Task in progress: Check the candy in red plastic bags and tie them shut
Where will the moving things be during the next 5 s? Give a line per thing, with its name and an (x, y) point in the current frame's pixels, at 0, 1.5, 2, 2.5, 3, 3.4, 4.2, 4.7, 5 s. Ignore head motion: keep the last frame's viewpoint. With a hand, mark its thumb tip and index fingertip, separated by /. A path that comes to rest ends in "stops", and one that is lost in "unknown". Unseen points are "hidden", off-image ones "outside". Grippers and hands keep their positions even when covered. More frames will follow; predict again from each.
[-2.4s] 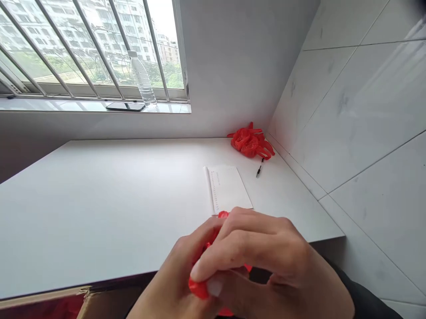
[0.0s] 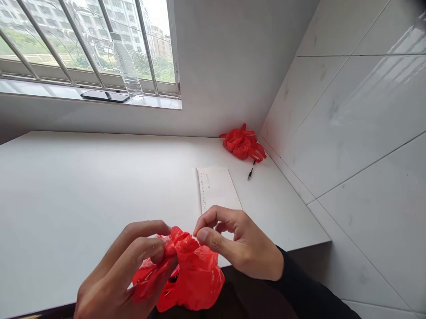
red plastic bag of candy: (190, 273) outside outside hidden hidden hidden hidden hidden hidden
black and clear pen: (252, 171) (252, 171) (252, 171) (252, 171) (246, 165) (231, 183) (231, 181) (228, 179) (232, 177)

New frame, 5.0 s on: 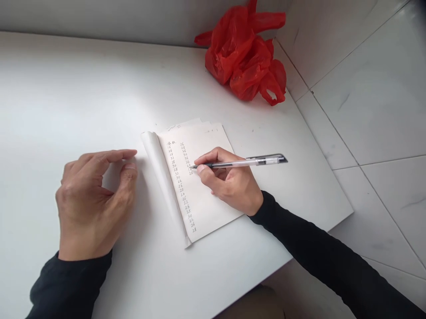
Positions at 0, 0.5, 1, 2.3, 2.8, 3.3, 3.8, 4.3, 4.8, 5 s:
right hand: (199, 172)/(198, 170) (200, 179)/(198, 177) (200, 181)/(197, 179) (201, 182)/(198, 180) (201, 184)/(197, 183) (202, 182)/(200, 182) stops

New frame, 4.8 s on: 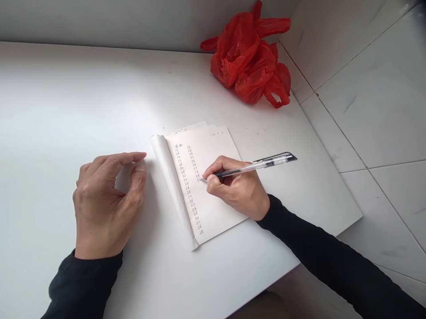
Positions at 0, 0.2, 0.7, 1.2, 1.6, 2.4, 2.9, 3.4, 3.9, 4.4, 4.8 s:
black and clear pen: (249, 167) (250, 167) (253, 130) (242, 136) (263, 134) (267, 138) (267, 138) (267, 138) (267, 138) hidden hidden
white notebook: (204, 183) (204, 183) (204, 183) (204, 183) (204, 183) (198, 145) (187, 136) (181, 131) (188, 126) (188, 132) (183, 136)
left hand: (142, 169)/(147, 159) (142, 169)/(147, 160) (138, 170)/(144, 159) (132, 172)/(139, 159) (142, 175)/(136, 166) (130, 176)/(124, 166) (140, 178)/(139, 166) (168, 189)/(148, 159) (153, 184)/(142, 145) (157, 180)/(111, 139) (147, 181)/(104, 152)
right hand: (209, 183)/(208, 183) (209, 182)/(207, 182) (239, 138)/(259, 160) (247, 146)/(251, 146) (260, 146)/(264, 143) (201, 190)/(203, 166) (210, 140)/(212, 125) (208, 126)/(206, 114) (242, 113)/(223, 95) (254, 115)/(240, 113) (255, 113)/(246, 118)

